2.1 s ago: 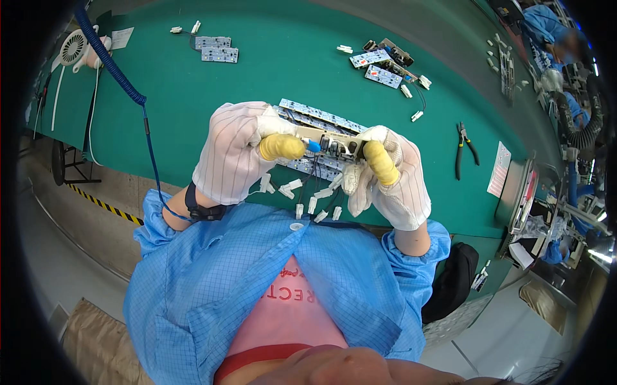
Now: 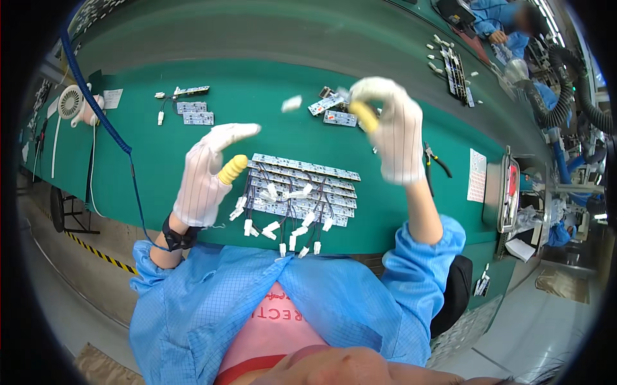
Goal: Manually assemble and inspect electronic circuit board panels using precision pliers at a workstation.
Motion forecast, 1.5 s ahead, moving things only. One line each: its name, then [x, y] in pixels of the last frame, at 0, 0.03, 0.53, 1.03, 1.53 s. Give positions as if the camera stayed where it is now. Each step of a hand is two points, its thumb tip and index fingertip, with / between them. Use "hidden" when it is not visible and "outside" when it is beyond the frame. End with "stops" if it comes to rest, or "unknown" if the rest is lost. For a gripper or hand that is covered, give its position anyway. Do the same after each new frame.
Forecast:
small circuit board with red arrow sticker: [347, 98] [344, 102] [286, 166] [281, 170] [288, 157]
left hand: [257, 166]/[253, 131] [261, 168]/[257, 125] [282, 189]/[274, 155] [273, 193]/[269, 171] [258, 188]/[270, 174]
right hand: [355, 105]/[361, 95] [346, 121]/[352, 111] [300, 204]/[340, 123] [295, 179]/[311, 123] [299, 163]/[306, 128]

